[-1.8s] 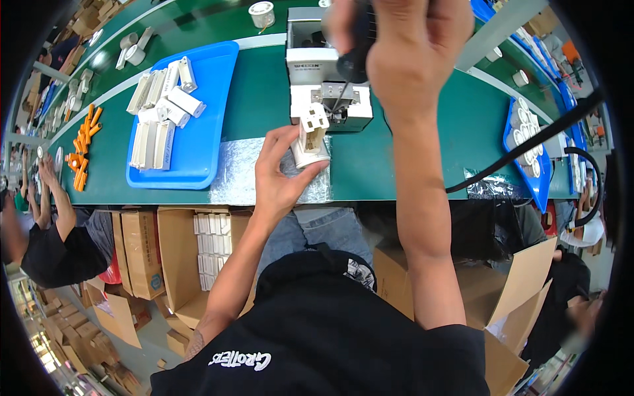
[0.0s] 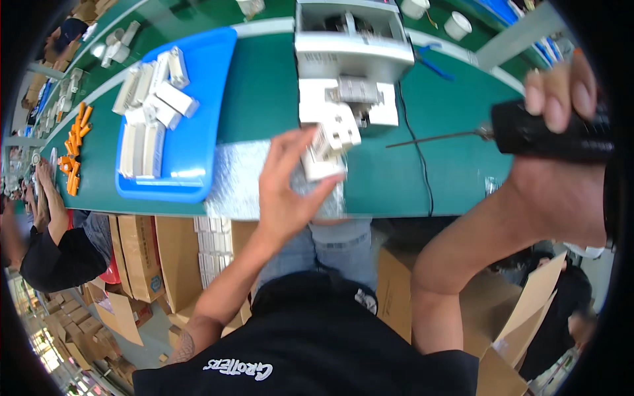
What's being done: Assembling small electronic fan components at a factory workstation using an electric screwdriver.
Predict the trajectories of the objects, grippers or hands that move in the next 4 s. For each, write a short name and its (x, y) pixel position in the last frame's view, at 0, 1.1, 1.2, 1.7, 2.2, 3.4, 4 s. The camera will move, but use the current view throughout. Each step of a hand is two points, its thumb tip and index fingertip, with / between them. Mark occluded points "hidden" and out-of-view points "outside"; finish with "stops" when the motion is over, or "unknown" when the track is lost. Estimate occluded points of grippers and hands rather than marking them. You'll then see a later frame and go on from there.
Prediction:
black electric screwdriver: (555, 134) (504, 94) (475, 86) (483, 79) hidden (467, 39) (572, 113)

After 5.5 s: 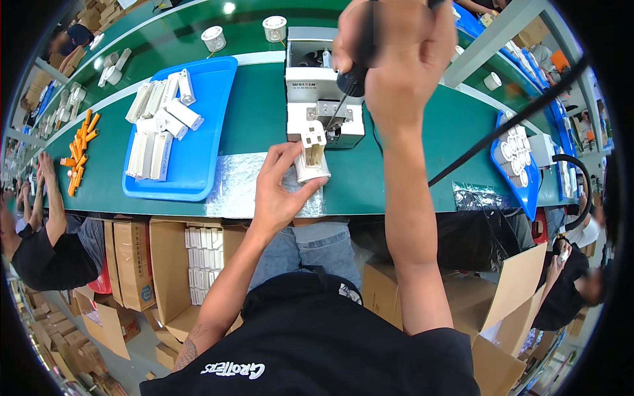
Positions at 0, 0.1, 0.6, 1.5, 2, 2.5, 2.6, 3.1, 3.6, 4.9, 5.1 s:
black electric screwdriver: (365, 45) (368, 49) (459, 70) (417, 44) (523, 143) (467, 83) stops
white fan head with handle: (313, 153) (313, 154) (315, 154) (314, 157) (307, 151) (301, 157) (301, 159) (247, 122) (207, 29) (179, 34) (179, 34)
white round fan head: (274, 29) (274, 29) (274, 29) (274, 29) (274, 29) (274, 29) (274, 29) (274, 29) (274, 29) (268, 165) (249, 220)
white fan handle shell: (186, 86) (186, 86) (186, 86) (186, 86) (186, 86) (186, 86) (186, 86) (186, 86) (186, 86) (186, 86) (160, 89)
left hand: (321, 181)/(310, 155) (320, 181)/(309, 153) (325, 182)/(309, 143) (326, 182)/(312, 143) (323, 182)/(305, 140) (303, 192)/(289, 141) (301, 193)/(288, 145) (259, 150)/(249, 112) (208, 28)/(205, 33) (240, 122)/(226, 112) (196, 92)/(177, 88)
right hand: outside outside (462, 110)/(396, 30) (393, 88)/(366, 10) (538, 152)/(519, 84) (325, 152)/(328, 138) (321, 154)/(326, 142) (315, 182)/(320, 174) (310, 193)/(310, 190) (308, 171)/(305, 161) (290, 185)/(284, 179)

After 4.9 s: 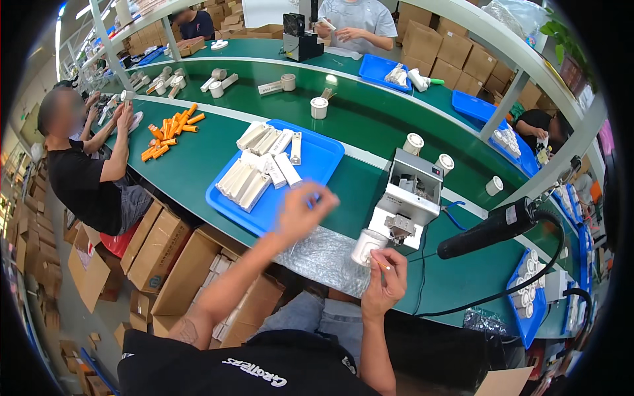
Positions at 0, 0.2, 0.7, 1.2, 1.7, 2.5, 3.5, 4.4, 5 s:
white round fan head: (369, 247) (336, 268) (329, 265) (331, 267) (333, 266) (341, 265) (339, 256) (337, 264) (348, 260)
white fan handle shell: (296, 148) (291, 144) (345, 200) (343, 212) (366, 252) (373, 267) (369, 230) (370, 257) (373, 245)
left hand: (332, 201)/(323, 188) (298, 155)/(284, 143) (326, 200)/(345, 202) (345, 227)/(347, 212) (349, 271)/(355, 230) (357, 281)/(364, 249) (356, 268)/(353, 238) (351, 278)/(360, 248) (360, 276)/(364, 245)
right hand: (369, 259)/(371, 251) (350, 264)/(349, 258) (345, 250)/(345, 246) (343, 252)/(345, 251) (349, 256)/(363, 239) (360, 271)/(372, 253) (361, 258)/(367, 243) (417, 277)/(427, 273) (494, 250)/(486, 194)

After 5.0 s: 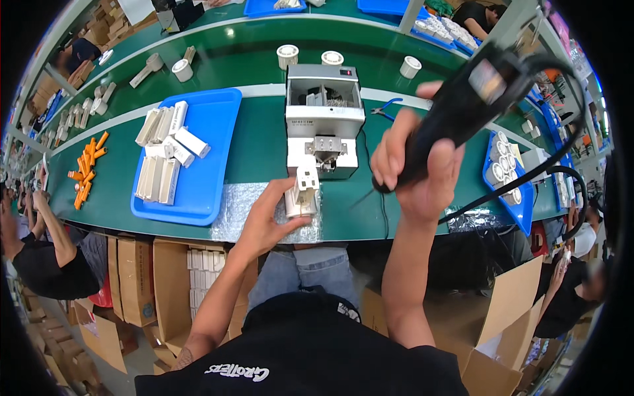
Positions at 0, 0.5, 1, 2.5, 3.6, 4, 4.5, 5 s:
black electric screwdriver: (451, 117) (397, 56) (415, 114) (415, 56) (396, 111) (381, 109) (389, 103) (398, 49)
right hand: (455, 146)/(417, 75) (364, 64)/(371, 26) (438, 128)/(406, 40) (384, 59)/(390, 21) (374, 139)/(375, 50) (364, 145)/(368, 54) (365, 137)/(373, 61) (370, 57)/(378, 21)

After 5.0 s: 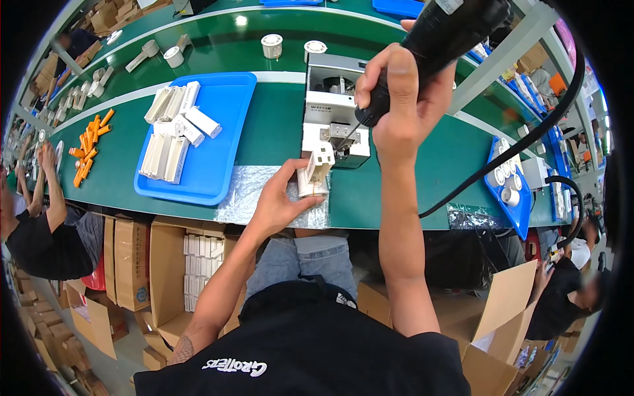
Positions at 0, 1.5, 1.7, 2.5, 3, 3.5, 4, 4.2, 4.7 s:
black electric screwdriver: (428, 48) (507, 191) (478, 136) (456, 108) stops
white round fan head: (312, 184) (305, 187) (246, 105) (205, 58) stops
white fan handle shell: (320, 162) (327, 166) (238, 59) (214, 42) stops
white round fan head: (271, 46) (271, 46) (271, 46) (250, 50) (186, 125) (224, 181) (315, 194) (329, 200) (321, 197)
white fan handle shell: (202, 122) (202, 122) (202, 122) (202, 122) (203, 126) (246, 143) (379, 178) (385, 178) (366, 186)
left hand: (321, 200)/(312, 168) (309, 199)/(300, 161) (254, 112)/(243, 79) (252, 59)/(263, 43) (196, 103)/(211, 106) (241, 167)/(249, 166) (321, 191)/(330, 193) (333, 194)/(336, 190) (334, 200)/(335, 193)
right hand: (401, 52)/(408, 21) (472, 158)/(468, 98) (457, 157)/(471, 139) (382, 190)/(392, 174) (386, 195)/(396, 180) (311, 181)/(300, 173) (377, 180)/(376, 170) (374, 188)/(393, 164) (355, 199)/(376, 162)

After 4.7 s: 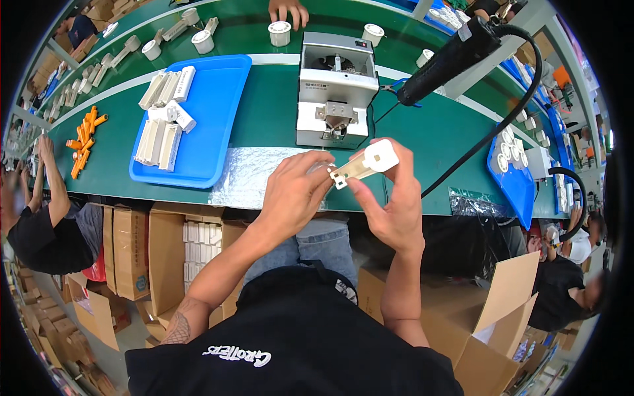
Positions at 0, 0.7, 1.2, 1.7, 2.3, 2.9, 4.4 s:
black electric screwdriver: (449, 62) (449, 62) (449, 62) (449, 62) (449, 62) (479, 83) (439, 72)
white fan handle shell: (364, 164) (365, 165) (353, 166) (334, 172) (337, 152) (323, 149) (331, 145)
left hand: (331, 180)/(332, 173) (326, 173)/(326, 165) (327, 188)/(330, 165) (327, 196)/(332, 153) (336, 194)/(333, 157) (326, 185)/(320, 152) (331, 183)/(323, 146)
right hand: (352, 179)/(374, 139) (361, 158)/(372, 153) (340, 165)/(355, 153) (318, 181)/(333, 155) (436, 140)/(440, 109) (496, 95)/(447, 48) (422, 107)/(380, 36)

